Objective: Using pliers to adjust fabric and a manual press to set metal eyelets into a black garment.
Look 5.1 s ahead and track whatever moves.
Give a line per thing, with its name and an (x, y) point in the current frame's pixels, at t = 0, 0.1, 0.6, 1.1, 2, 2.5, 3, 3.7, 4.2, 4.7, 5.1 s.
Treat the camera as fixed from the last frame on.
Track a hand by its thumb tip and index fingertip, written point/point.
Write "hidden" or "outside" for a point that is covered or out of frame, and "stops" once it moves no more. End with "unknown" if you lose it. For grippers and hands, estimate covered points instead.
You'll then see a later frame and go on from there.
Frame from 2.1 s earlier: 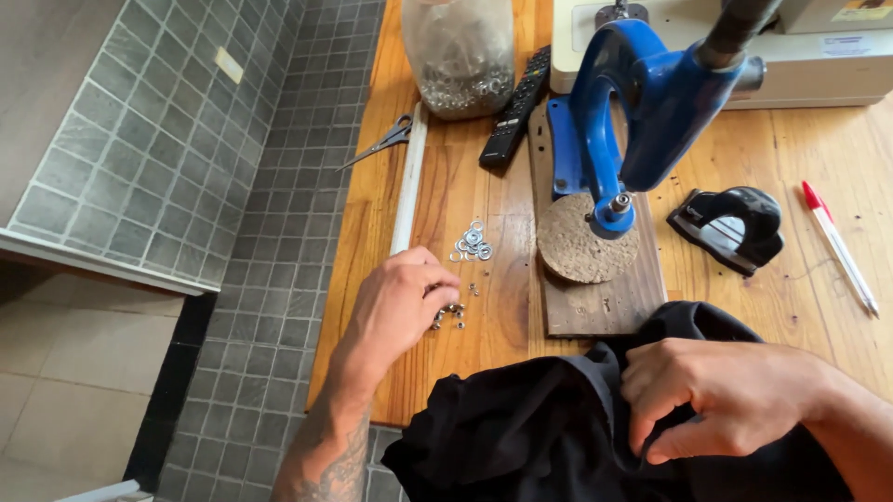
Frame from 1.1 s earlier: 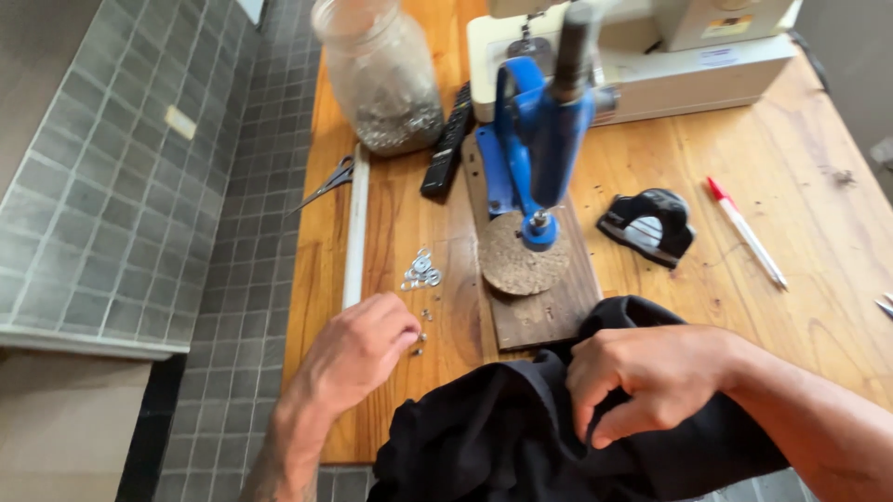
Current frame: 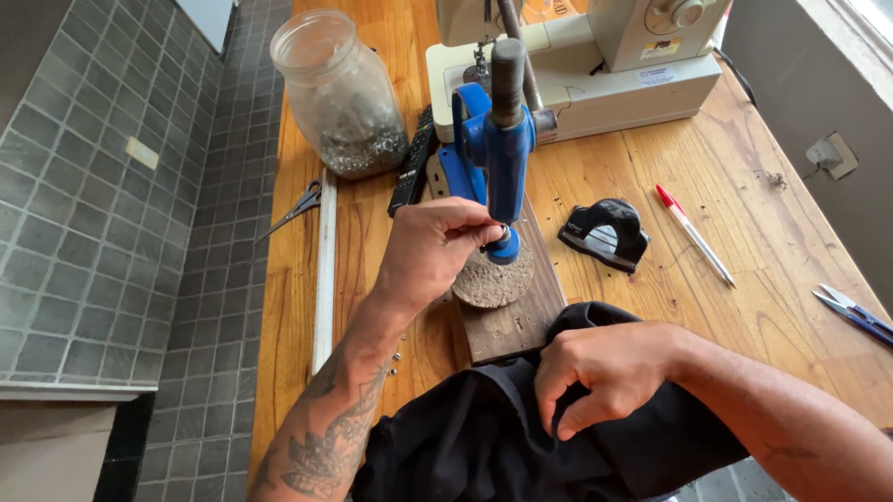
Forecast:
black garment: (537, 432) (538, 431) (538, 433) (549, 424) (554, 375) (550, 368) (551, 365) (558, 376) (553, 376) (552, 374) (544, 374)
metal press lever: (518, 49) (518, 49) (518, 49) (518, 49) (518, 49) (518, 49) (518, 49) (518, 49) (579, 36) (615, 28) (601, 122)
left hand: (504, 234)/(499, 227) (503, 233)/(499, 226) (502, 233)/(498, 225) (521, 323)/(507, 326) (489, 238)/(494, 245) (489, 225)/(495, 241) (484, 231)/(486, 215) (505, 237)/(502, 227) (503, 235)/(498, 221) (503, 234)/(494, 214) (472, 249)/(471, 266)
right hand: (555, 441)/(551, 437) (556, 441)/(552, 437) (556, 439)/(552, 435) (555, 401)/(546, 398) (510, 235)/(514, 240) (511, 221)/(513, 227) (502, 223)/(508, 228) outside unknown

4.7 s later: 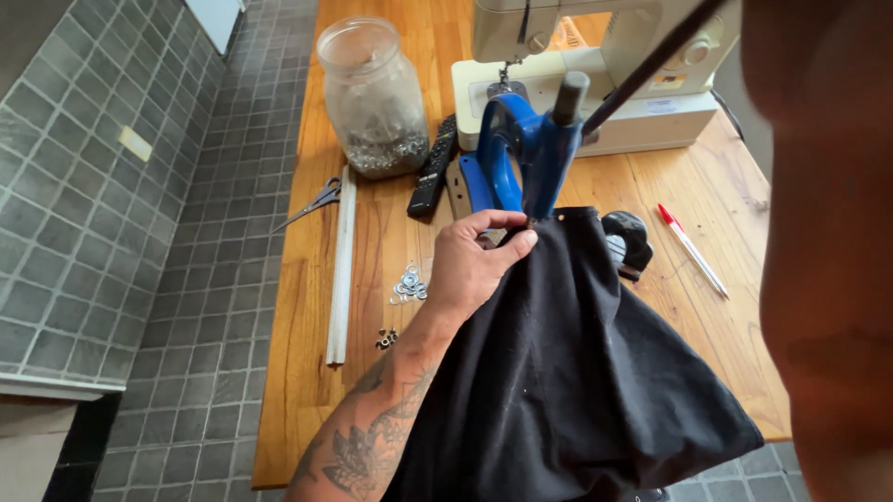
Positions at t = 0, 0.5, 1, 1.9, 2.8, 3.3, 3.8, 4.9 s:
black garment: (572, 370) (568, 367) (554, 367) (572, 373) (576, 382) (622, 384) (626, 381) (620, 395)
metal press lever: (656, 59) (679, 123) (669, 176) hidden (599, 60) stops
small metal eyelet: hidden hidden hidden (537, 239) (552, 263) (583, 265) (604, 261) (598, 272)
left hand: (531, 237)/(523, 218) (504, 248)/(500, 264) (499, 244)/(493, 265) (501, 247)/(501, 266) unknown
right hand: outside/(668, 18) (839, 111)/(826, 141) (808, 292)/(824, 331) unknown

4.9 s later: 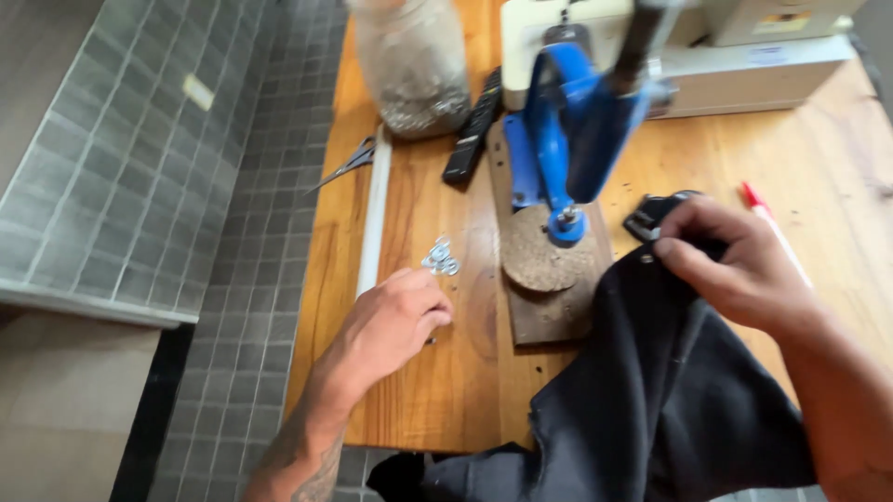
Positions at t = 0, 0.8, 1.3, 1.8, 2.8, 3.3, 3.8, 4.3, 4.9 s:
black garment: (656, 397) (689, 401) (666, 447) outside (786, 417) (767, 407) (762, 408) (732, 380) (660, 390)
small metal eyelet: (646, 258) hidden hidden hidden (770, 326) (752, 308) (749, 308) hidden hidden
left hand: (452, 312)/(448, 317) (562, 207)/(560, 204) (592, 386)/(593, 361) (576, 395)/(577, 380) (571, 216)/(564, 209) (567, 217)/(563, 204) (567, 216)/(563, 203) (647, 326)/(637, 291) (524, 257)/(535, 254)
right hand: (660, 244)/(664, 248) (656, 265)/(656, 271) (744, 443)/(749, 454) outside (779, 297)/(776, 306) (761, 283)/(758, 294) (757, 282)/(750, 293) (707, 198)/(702, 208) (620, 263)/(613, 245)

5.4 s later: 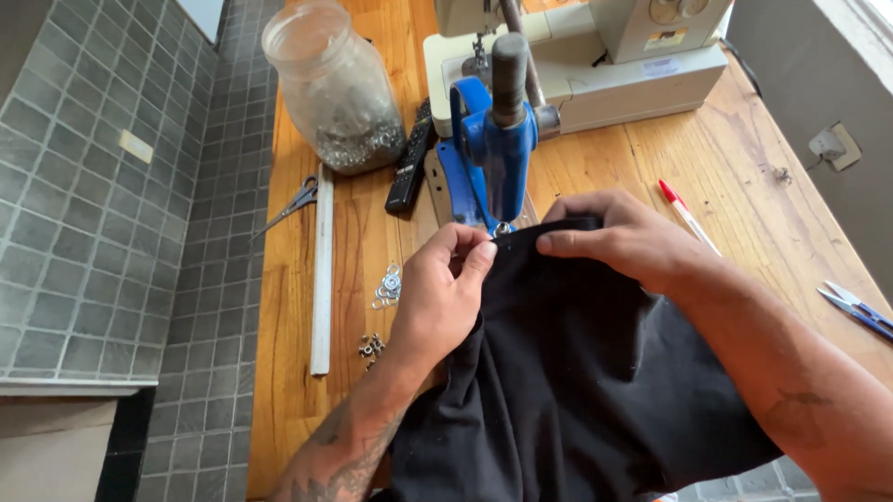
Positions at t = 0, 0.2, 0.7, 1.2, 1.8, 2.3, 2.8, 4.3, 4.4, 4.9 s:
black garment: (579, 376) (569, 378) (554, 371) (553, 372) (567, 373) (566, 372) (566, 375) (571, 383) (570, 378) (562, 374)
metal press lever: (516, 28) (516, 28) (516, 28) (516, 28) outside (548, 19) (614, 70) (554, 30) (533, 5) (500, 28)
left hand: (487, 242)/(488, 245) (497, 246)/(498, 249) (484, 225)/(489, 234) (483, 227)/(490, 219) (509, 235)/(505, 227) (508, 233)/(503, 219) (509, 236)/(492, 204) (478, 254)/(481, 255) (478, 253)/(481, 253) (484, 251)/(486, 241)
right hand: (529, 261)/(535, 257) (511, 258)/(520, 251) (505, 221)/(514, 229) (510, 226)/(520, 233) outside unknown

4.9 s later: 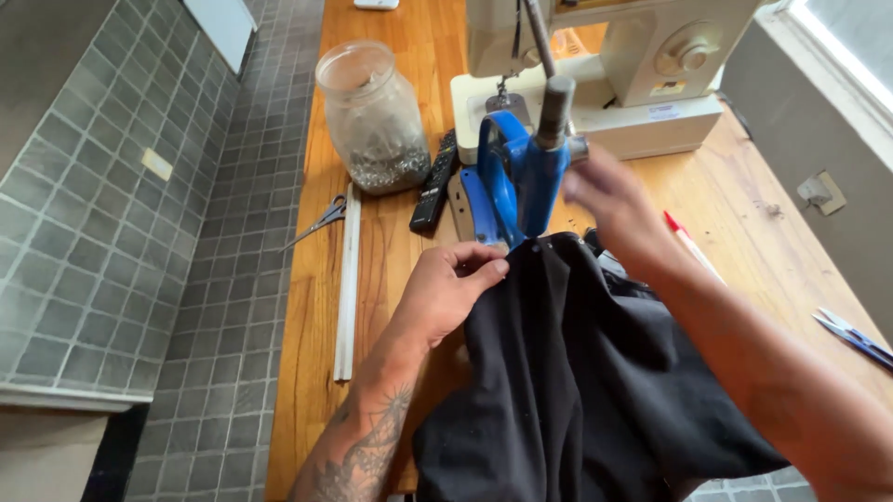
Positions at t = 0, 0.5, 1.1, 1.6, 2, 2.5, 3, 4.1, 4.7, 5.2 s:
black garment: (579, 379) (545, 419) (535, 431) (520, 434) (526, 422) (578, 402) (606, 393) (581, 383) (574, 376) (565, 374)
small metal eyelet: hidden hidden hidden hidden hidden (500, 244) (525, 243) (524, 244) hidden hidden
left hand: (508, 263)/(509, 254) (488, 298)/(493, 287) (415, 383)/(413, 380) (391, 362)/(391, 353) (400, 361)/(399, 361) (501, 252)/(496, 249) (524, 248)/(519, 235) (505, 286)/(513, 287) (512, 234)/(515, 242) (511, 245)/(513, 255)
right hand: (550, 185)/(544, 135) (592, 358)/(589, 350) (625, 439)/(625, 444) (613, 432)/(616, 439) (615, 424)/(616, 431) (631, 393)/(624, 398) (639, 381)/(628, 389) (548, 255)/(545, 261) (532, 233)/(535, 241) (523, 235)/(532, 244)

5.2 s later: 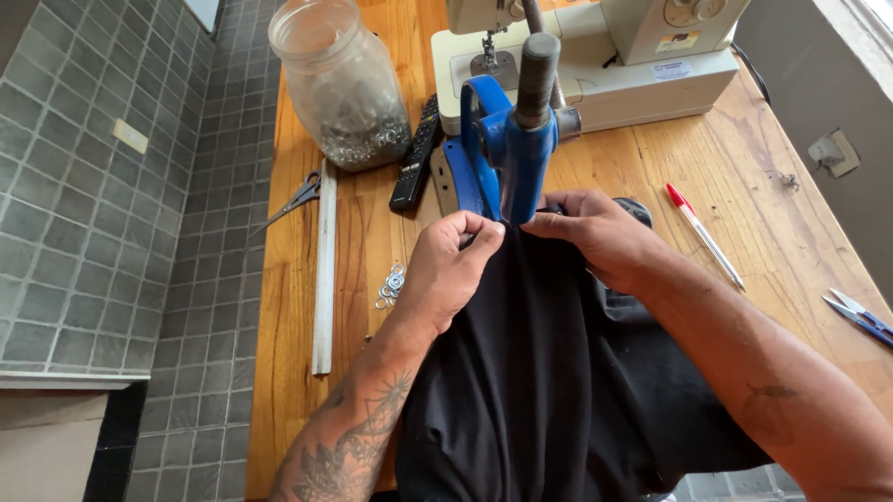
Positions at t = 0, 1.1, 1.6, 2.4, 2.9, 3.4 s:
metal press lever: (534, 21) (534, 21) (550, 58) (626, 245) (631, 249) (564, 21)
left hand: (501, 231)/(504, 241) (518, 234)/(512, 228) (514, 233)/(513, 220) (474, 223)/(498, 226) (496, 229)/(506, 234) (497, 237)/(501, 234)
right hand: (514, 222)/(524, 231) (563, 78)/(552, 65) unknown

